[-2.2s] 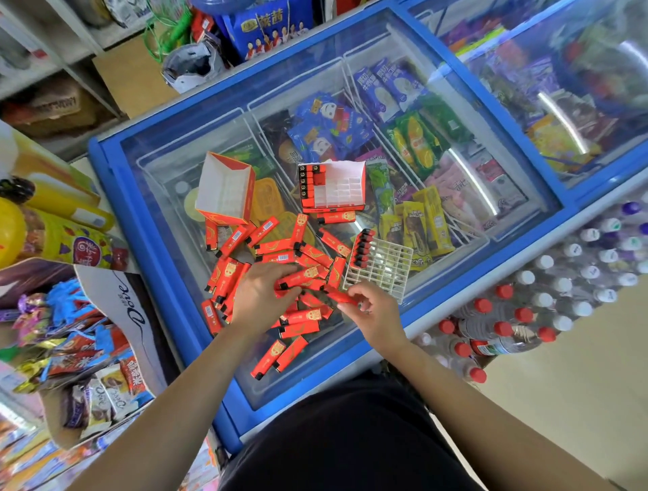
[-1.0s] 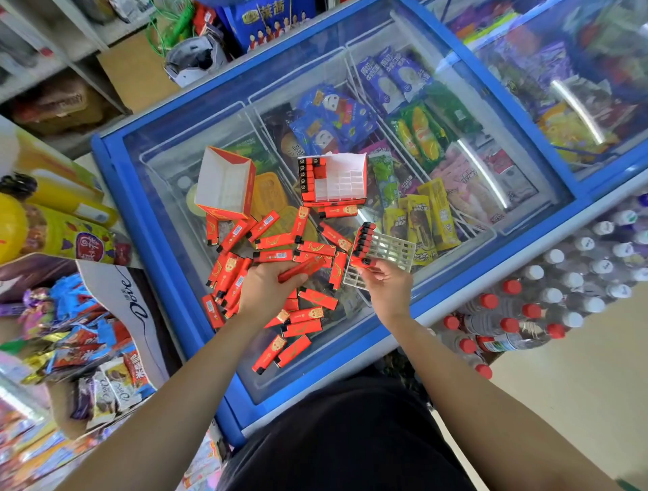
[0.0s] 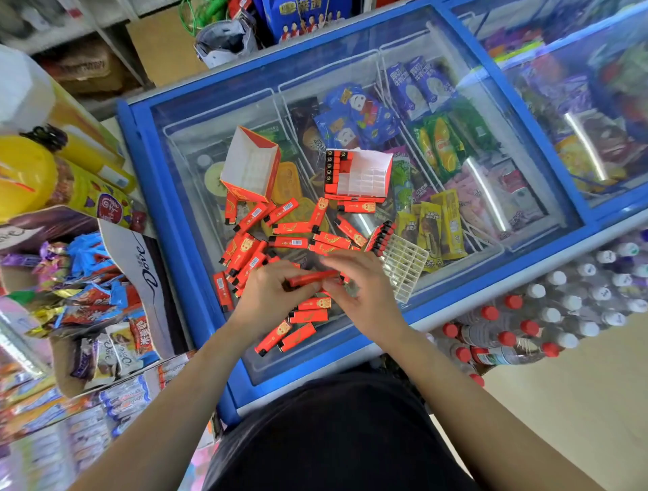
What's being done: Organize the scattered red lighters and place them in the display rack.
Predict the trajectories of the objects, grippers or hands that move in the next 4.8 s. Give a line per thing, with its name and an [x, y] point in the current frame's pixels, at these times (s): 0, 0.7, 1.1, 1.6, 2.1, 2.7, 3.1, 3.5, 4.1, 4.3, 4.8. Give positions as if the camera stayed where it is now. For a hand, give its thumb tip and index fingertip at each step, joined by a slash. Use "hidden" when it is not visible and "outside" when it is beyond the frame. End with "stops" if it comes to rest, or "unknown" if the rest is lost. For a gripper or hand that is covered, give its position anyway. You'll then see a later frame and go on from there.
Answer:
red and white display box: [250, 165] [250, 165] [250, 165] [250, 165] [250, 165] [266, 161] [271, 162] stops
red lighter: [316, 276] [343, 244] [376, 200] [338, 188] [308, 193] [335, 172] [341, 174] [344, 178] [355, 188] [374, 198] [391, 269]
red lighter: [302, 282] [321, 263] [329, 179] [273, 161] [245, 142] [275, 141] [274, 139] [288, 147] [296, 150] stops
left hand: [318, 284]/[322, 277] [320, 258]/[312, 241] [323, 176]/[320, 167] [266, 155]/[264, 149] [244, 135]/[240, 128] [273, 134]/[273, 128] [272, 134]/[270, 117] [281, 140]/[287, 130] [300, 150]/[298, 131] [329, 211]/[333, 202] [344, 292]/[348, 269]
right hand: [326, 281]/[322, 261] [340, 258]/[338, 242] [372, 211]/[371, 203] [336, 199]/[336, 189] [307, 199]/[305, 188] [334, 177]/[333, 170] [339, 181]/[340, 174] [342, 187]/[343, 179] [353, 193]/[355, 179] [373, 195]/[373, 192] [391, 271]/[398, 269]

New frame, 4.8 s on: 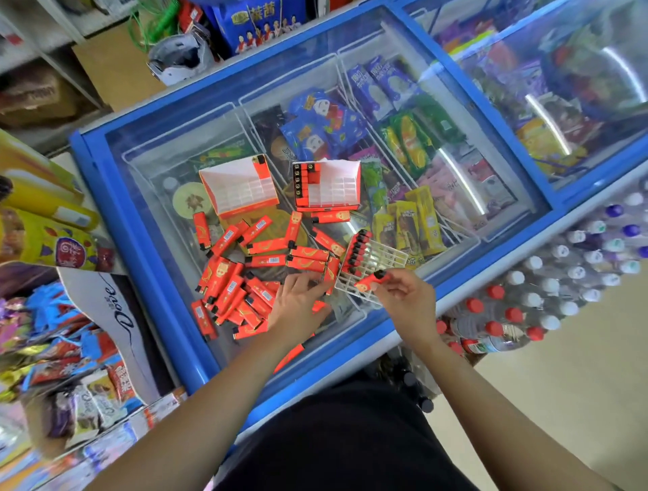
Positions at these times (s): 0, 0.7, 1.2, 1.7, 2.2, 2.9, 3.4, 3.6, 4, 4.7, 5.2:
red lighter: [371, 280] [358, 280] [348, 283] hidden hidden hidden hidden hidden hidden hidden hidden
red lighter: hidden hidden hidden [258, 361] [256, 355] [255, 348] stops
bunch of red lighters: hidden hidden hidden hidden [230, 296] [252, 260] [283, 285] [298, 293] [327, 291] [317, 227] [323, 223]
red lighter: hidden hidden hidden hidden hidden hidden hidden [279, 301] [297, 306] [280, 242] [251, 166]
left hand: [329, 306]/[330, 282] [324, 313]/[333, 282] [285, 318]/[292, 302] [263, 358]/[244, 346] [263, 356]/[249, 350] [258, 349]/[247, 346] [249, 297]/[246, 283] [268, 300]/[268, 288] [287, 303]/[282, 282] [257, 236]/[257, 225] [245, 166]/[247, 156]
right hand: [371, 283]/[378, 279] [355, 284]/[357, 282] [344, 291]/[354, 294] [248, 320]/[233, 283] [233, 319]/[210, 287] [247, 266]/[244, 254] [263, 294]/[266, 293] [275, 308]/[274, 299] [304, 302]/[304, 302] [295, 229]/[293, 235] [313, 219]/[312, 223]

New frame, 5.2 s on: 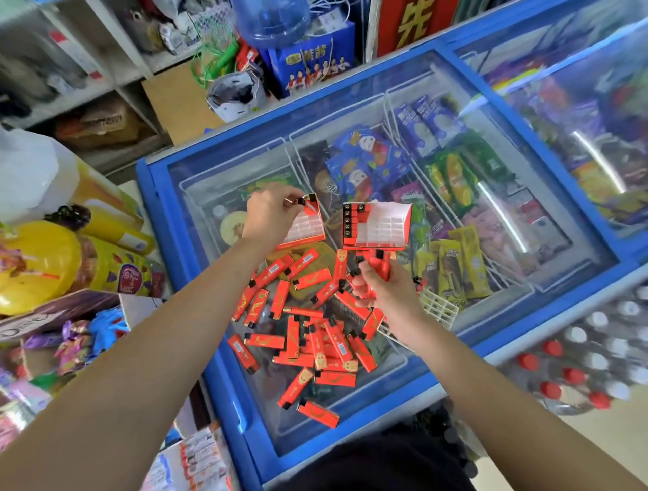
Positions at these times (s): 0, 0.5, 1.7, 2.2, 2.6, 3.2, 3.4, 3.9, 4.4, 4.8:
red and white display box: [299, 223] [302, 223] [294, 237] stops
white plastic grid rack: [429, 315] [429, 315] [429, 315] [429, 315] [418, 322] [424, 320] stops
red lighter: [304, 206] [311, 207] [320, 232] [320, 232] [320, 232] hidden hidden hidden hidden hidden
red lighter: hidden hidden [354, 261] [351, 286] [376, 331] [388, 328] [391, 330] hidden hidden hidden
red lighter: hidden hidden hidden [410, 270] [449, 310] [432, 351] [429, 352] [412, 342] [398, 340] hidden
left hand: [298, 206]/[300, 196] [308, 210]/[306, 205] [347, 263]/[354, 244] [343, 292]/[342, 278] [366, 335]/[368, 323] [381, 331]/[384, 319] [385, 330]/[388, 327] [370, 333]/[375, 320] [341, 374]/[336, 345] [320, 371]/[322, 352]
right hand: [363, 263]/[361, 267] [367, 271]/[364, 270] [362, 268]/[350, 272] [396, 272]/[394, 265] [439, 307]/[434, 313] [438, 346]/[449, 339] [439, 349]/[446, 344] [425, 349]/[429, 342] [401, 347]/[400, 344] [400, 350]/[404, 333]

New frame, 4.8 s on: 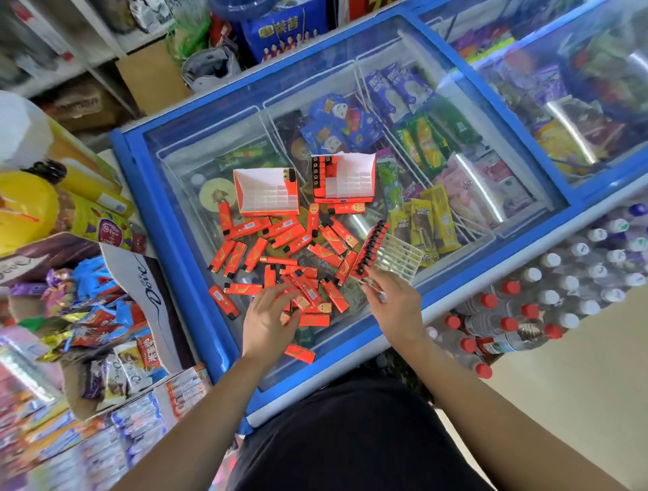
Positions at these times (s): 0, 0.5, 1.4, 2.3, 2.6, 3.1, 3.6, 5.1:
red lighter: hidden hidden [266, 284] [279, 279] [294, 287] [300, 278] [277, 196] [290, 185]
bunch of red lighters: hidden [294, 283] [296, 282] [307, 259] [314, 271] [323, 268] [332, 245] [340, 233]
left hand: [295, 311]/[296, 293] [276, 323]/[261, 298] [268, 294]/[260, 289] [277, 295]/[278, 287] [304, 302]/[290, 289] [299, 267]/[301, 257] [272, 197]/[268, 187] [311, 222]/[315, 212]
right hand: [367, 285]/[370, 269] [280, 301]/[302, 256] [289, 297]/[303, 275] [291, 269]/[299, 264] [297, 281]/[302, 275] [305, 280]/[310, 265] [311, 241]/[312, 240] [319, 241]/[325, 239]

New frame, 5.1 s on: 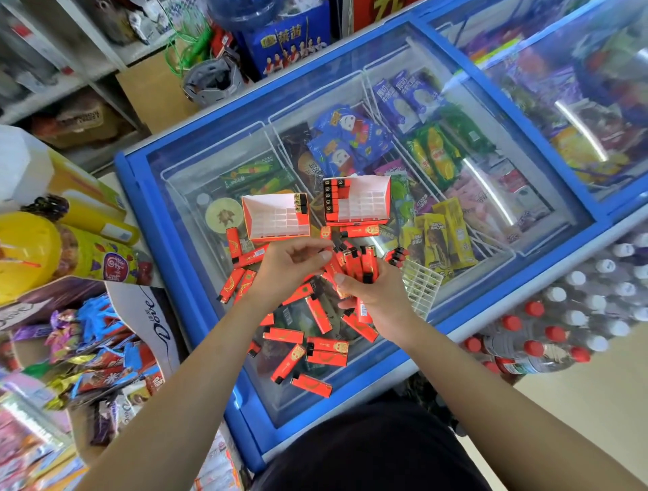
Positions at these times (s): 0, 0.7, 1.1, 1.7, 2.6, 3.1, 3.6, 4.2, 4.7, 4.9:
white plastic grid rack: [417, 285] [397, 286] [396, 288] [402, 290] [407, 291] [405, 290] [409, 291] [401, 292] stops
bunch of red lighters: [357, 267] [437, 293] [451, 305] [461, 306] [466, 302] [465, 301] [464, 305] [449, 298] hidden hidden
red lighter: [333, 269] [382, 297] [423, 258] [415, 258] [425, 264] hidden hidden hidden hidden hidden
red lighter: hidden hidden hidden hidden [435, 308] [422, 278] [411, 264] hidden hidden hidden
red lighter: hidden hidden hidden hidden hidden hidden hidden hidden [374, 268] [321, 242]
red lighter: hidden hidden hidden hidden hidden hidden hidden hidden [421, 276] [391, 258]
left hand: [326, 256]/[330, 244] [366, 299]/[369, 288] [415, 258]/[419, 249] [416, 261]/[421, 257] [426, 304]/[429, 287] [417, 278]/[416, 265] [404, 270]/[409, 268] [448, 291]/[450, 275] [357, 266]/[358, 260] [304, 242]/[305, 235]
right hand: [335, 277]/[341, 273] [423, 312]/[424, 293] [433, 322]/[438, 301] [447, 305]/[443, 292] [440, 300]/[442, 299] [449, 298]/[446, 295] [453, 299]/[448, 297] [437, 303]/[434, 292] [401, 273]/[407, 281] [379, 256]/[374, 255]

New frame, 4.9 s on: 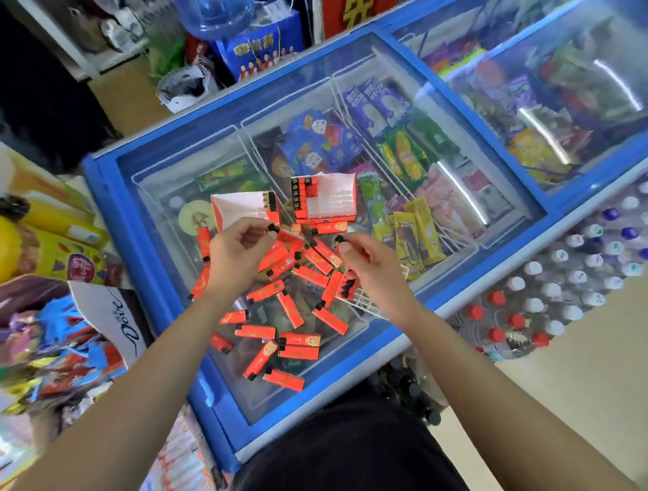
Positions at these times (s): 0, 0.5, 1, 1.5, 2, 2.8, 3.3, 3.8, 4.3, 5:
red lighter: [288, 236] [264, 218] [268, 222] hidden hidden hidden hidden hidden hidden hidden
red lighter: [354, 249] [324, 234] [316, 231] [272, 219] [271, 223] [273, 227] hidden hidden hidden hidden
bunch of red lighters: hidden hidden hidden hidden hidden [266, 263] [279, 267] [283, 263] [280, 267] [346, 296]
red lighter: hidden hidden hidden hidden hidden hidden hidden [252, 292] [256, 295] [298, 300]
left hand: [271, 236]/[271, 229] [254, 215]/[255, 207] [266, 220]/[265, 215] [260, 255]/[256, 235] [269, 268]/[256, 235] [223, 270]/[214, 250] [231, 290]/[223, 276] [245, 306]/[234, 287] [245, 308]/[242, 302] [293, 304]/[287, 289]
right hand: [340, 246]/[336, 244] [313, 235]/[317, 227] [305, 230]/[309, 222] [277, 218]/[277, 208] [275, 223]/[270, 218] [286, 279]/[258, 252] [284, 280]/[277, 257] [280, 274]/[279, 260] [266, 272]/[269, 272] [328, 294]/[327, 290]

